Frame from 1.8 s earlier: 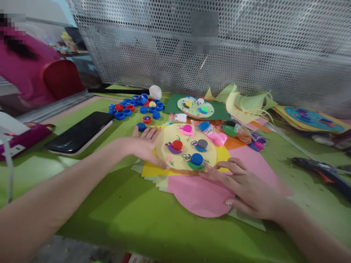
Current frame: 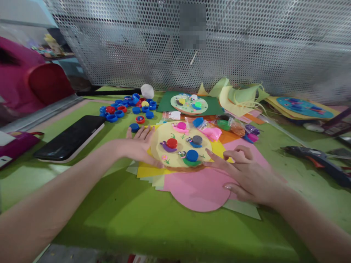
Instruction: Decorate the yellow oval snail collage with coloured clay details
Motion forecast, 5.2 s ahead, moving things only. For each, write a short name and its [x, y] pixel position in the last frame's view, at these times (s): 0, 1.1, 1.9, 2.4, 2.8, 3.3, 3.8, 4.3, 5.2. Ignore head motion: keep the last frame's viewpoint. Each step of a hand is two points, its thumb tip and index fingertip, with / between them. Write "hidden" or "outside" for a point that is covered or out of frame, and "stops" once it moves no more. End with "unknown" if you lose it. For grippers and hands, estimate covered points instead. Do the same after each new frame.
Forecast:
right hand: [223, 184]/[210, 152] [225, 198]/[208, 157] [220, 192]/[205, 156] [226, 189]/[212, 153] [222, 187]/[207, 155] [221, 165]/[220, 136] [206, 161]/[208, 130] [209, 149]/[205, 122] [220, 173]/[206, 157]

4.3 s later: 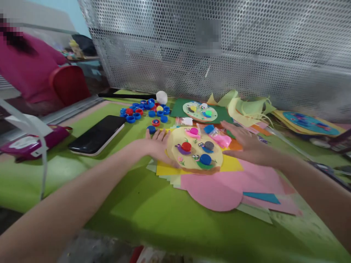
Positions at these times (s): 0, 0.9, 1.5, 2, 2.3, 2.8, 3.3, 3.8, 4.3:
right hand: [223, 154]/[219, 129] [232, 177]/[219, 162] [239, 180]/[226, 162] [237, 181]/[225, 161] [238, 182]/[226, 161] [235, 188]/[222, 165] [238, 179]/[228, 156] [239, 182]/[229, 160] [240, 184]/[229, 160]

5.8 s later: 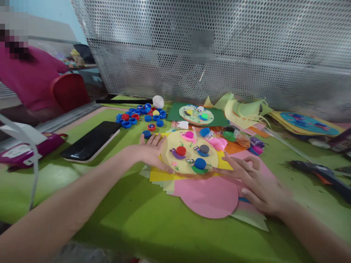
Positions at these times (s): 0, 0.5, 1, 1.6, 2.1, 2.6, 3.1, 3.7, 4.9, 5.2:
right hand: [238, 191]/[226, 161] [193, 202]/[180, 172] [189, 199]/[178, 170] [185, 198]/[177, 162] [185, 193]/[178, 158] [189, 194]/[177, 166] [187, 198]/[180, 163] [187, 201]/[184, 159] [197, 205]/[183, 172] [196, 201]/[183, 170]

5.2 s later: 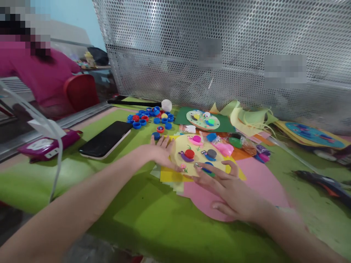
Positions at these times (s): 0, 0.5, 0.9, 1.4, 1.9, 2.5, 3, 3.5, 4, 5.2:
right hand: [207, 203]/[194, 172] [207, 199]/[194, 168] [207, 200]/[195, 167] [212, 201]/[197, 175] [215, 200]/[203, 168] [216, 200]/[202, 170] [208, 201]/[195, 171] [206, 199]/[194, 165] [212, 197]/[203, 162] [212, 197]/[200, 168]

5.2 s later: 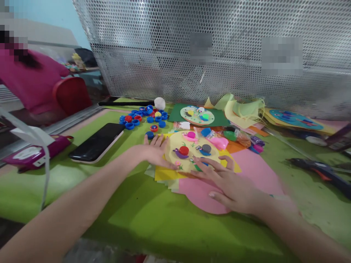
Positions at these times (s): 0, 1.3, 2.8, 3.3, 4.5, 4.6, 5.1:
right hand: [206, 192]/[194, 164] [207, 197]/[194, 163] [217, 197]/[201, 171] [223, 189]/[209, 165] [228, 184]/[213, 157] [229, 184]/[215, 156] [223, 189]/[208, 163]

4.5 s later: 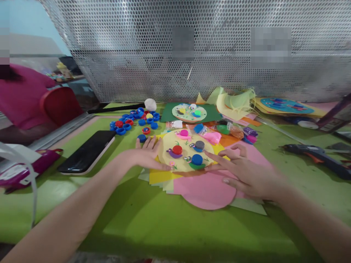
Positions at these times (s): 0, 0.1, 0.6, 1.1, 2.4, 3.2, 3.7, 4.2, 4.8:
right hand: [220, 179]/[205, 154] [222, 179]/[207, 153] [216, 185]/[200, 160] [221, 177]/[205, 154] [225, 175]/[210, 148] [223, 178]/[208, 155] [224, 183]/[206, 162] [222, 177]/[207, 156] [221, 188]/[205, 163]

